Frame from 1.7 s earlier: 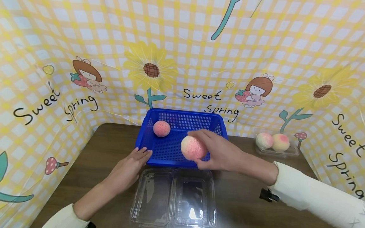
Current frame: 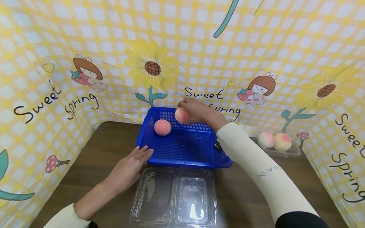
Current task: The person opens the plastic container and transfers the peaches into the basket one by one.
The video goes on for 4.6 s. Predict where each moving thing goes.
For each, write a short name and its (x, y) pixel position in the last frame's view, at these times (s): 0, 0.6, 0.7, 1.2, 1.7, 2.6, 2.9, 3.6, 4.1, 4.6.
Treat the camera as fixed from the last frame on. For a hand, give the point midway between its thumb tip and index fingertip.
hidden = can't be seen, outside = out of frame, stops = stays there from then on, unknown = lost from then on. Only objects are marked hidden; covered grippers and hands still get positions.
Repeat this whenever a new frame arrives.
pink peach: (182, 115) (180, 126) (182, 132) (181, 135) (184, 132) (180, 129) stops
right hand: (175, 115) (173, 123) (175, 125) (174, 123) (176, 128) (172, 123) (176, 123) (206, 134) (219, 160) (211, 192)

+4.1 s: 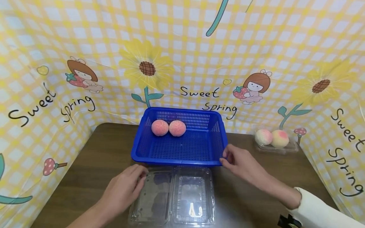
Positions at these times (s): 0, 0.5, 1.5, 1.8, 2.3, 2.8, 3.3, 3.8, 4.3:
empty clear plastic clamshell container: (172, 196) (172, 195) (171, 196) (159, 194) (127, 192) (108, 189) (102, 191) stops
left hand: (141, 175) (130, 187) (130, 189) (119, 186) (88, 184) (68, 186) (69, 185) (79, 172) (134, 156)
right hand: (216, 159) (208, 190) (202, 194) (192, 191) (162, 191) (142, 188) (137, 190) (147, 189) (212, 171)

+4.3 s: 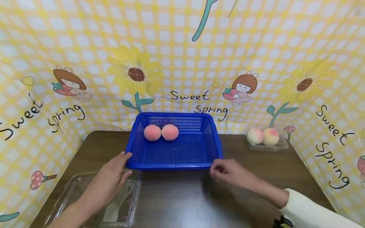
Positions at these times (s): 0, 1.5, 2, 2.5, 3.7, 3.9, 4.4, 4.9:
clear plastic clamshell container with two peaches: (267, 139) (267, 139) (266, 140) (265, 141) (252, 152) (248, 156) (242, 167) (241, 170)
left hand: (126, 163) (131, 165) (130, 164) (130, 164) (131, 164) (131, 164) (130, 165) (174, 174)

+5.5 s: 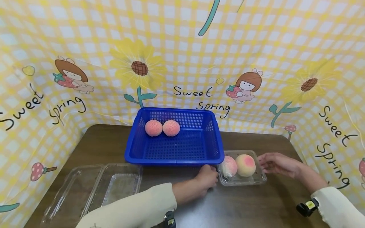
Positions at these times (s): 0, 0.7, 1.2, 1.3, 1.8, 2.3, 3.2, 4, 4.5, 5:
clear plastic clamshell container with two peaches: (242, 168) (243, 170) (244, 177) (243, 179) (236, 189) (223, 196) (189, 190) (184, 191) stops
left hand: (211, 173) (215, 173) (216, 180) (214, 182) unknown
right hand: (252, 160) (251, 162) (253, 167) (252, 170) (249, 178) (237, 185) (208, 185) (204, 186) (205, 199) (205, 201)

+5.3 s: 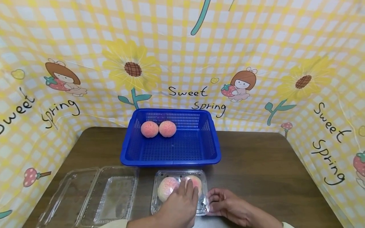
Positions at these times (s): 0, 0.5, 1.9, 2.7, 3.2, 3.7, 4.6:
left hand: (189, 197) (190, 193) (189, 193) (176, 206) (179, 211) (187, 205) (184, 204)
right hand: (201, 201) (201, 201) (200, 201) (205, 188) (205, 187) (197, 207) unknown

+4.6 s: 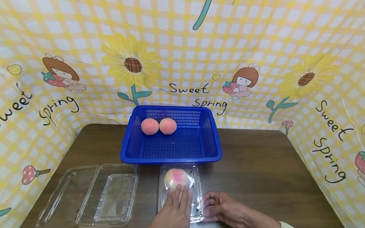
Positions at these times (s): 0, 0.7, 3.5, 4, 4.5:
clear plastic clamshell container with two peaches: (181, 193) (181, 193) (168, 198) stops

